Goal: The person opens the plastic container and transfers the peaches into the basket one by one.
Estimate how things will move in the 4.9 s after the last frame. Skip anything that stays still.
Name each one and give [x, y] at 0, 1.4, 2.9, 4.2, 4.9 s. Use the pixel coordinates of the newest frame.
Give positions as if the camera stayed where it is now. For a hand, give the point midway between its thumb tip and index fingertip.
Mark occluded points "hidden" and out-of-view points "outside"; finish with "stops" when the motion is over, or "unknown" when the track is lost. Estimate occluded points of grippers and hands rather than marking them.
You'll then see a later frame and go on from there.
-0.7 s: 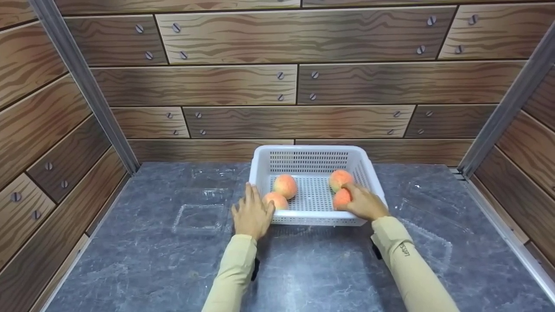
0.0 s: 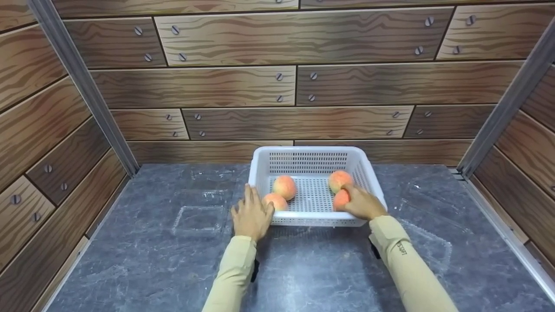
yellow and red peach: [343, 200] [335, 201] [329, 203] [341, 201] [341, 202]
right hand: [344, 199] [345, 202] [342, 202] [352, 197] [359, 196]

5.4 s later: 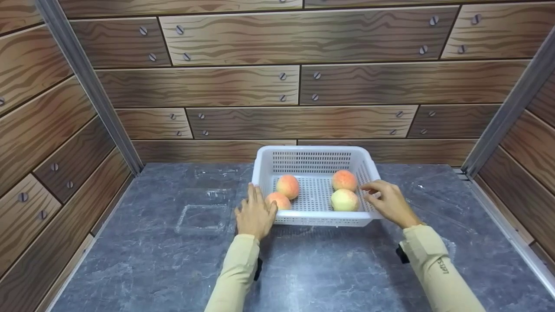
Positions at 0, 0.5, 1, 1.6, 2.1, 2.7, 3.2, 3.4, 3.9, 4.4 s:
clear plastic clamshell container: [429, 224] [429, 224] [429, 224] [429, 224] [429, 224] [429, 225] [423, 219] [422, 213] [423, 206] [425, 206]
right hand: [368, 195] [374, 195] [381, 197] [388, 202] [395, 207] [394, 219] [398, 219] [401, 219] [408, 214] [410, 213]

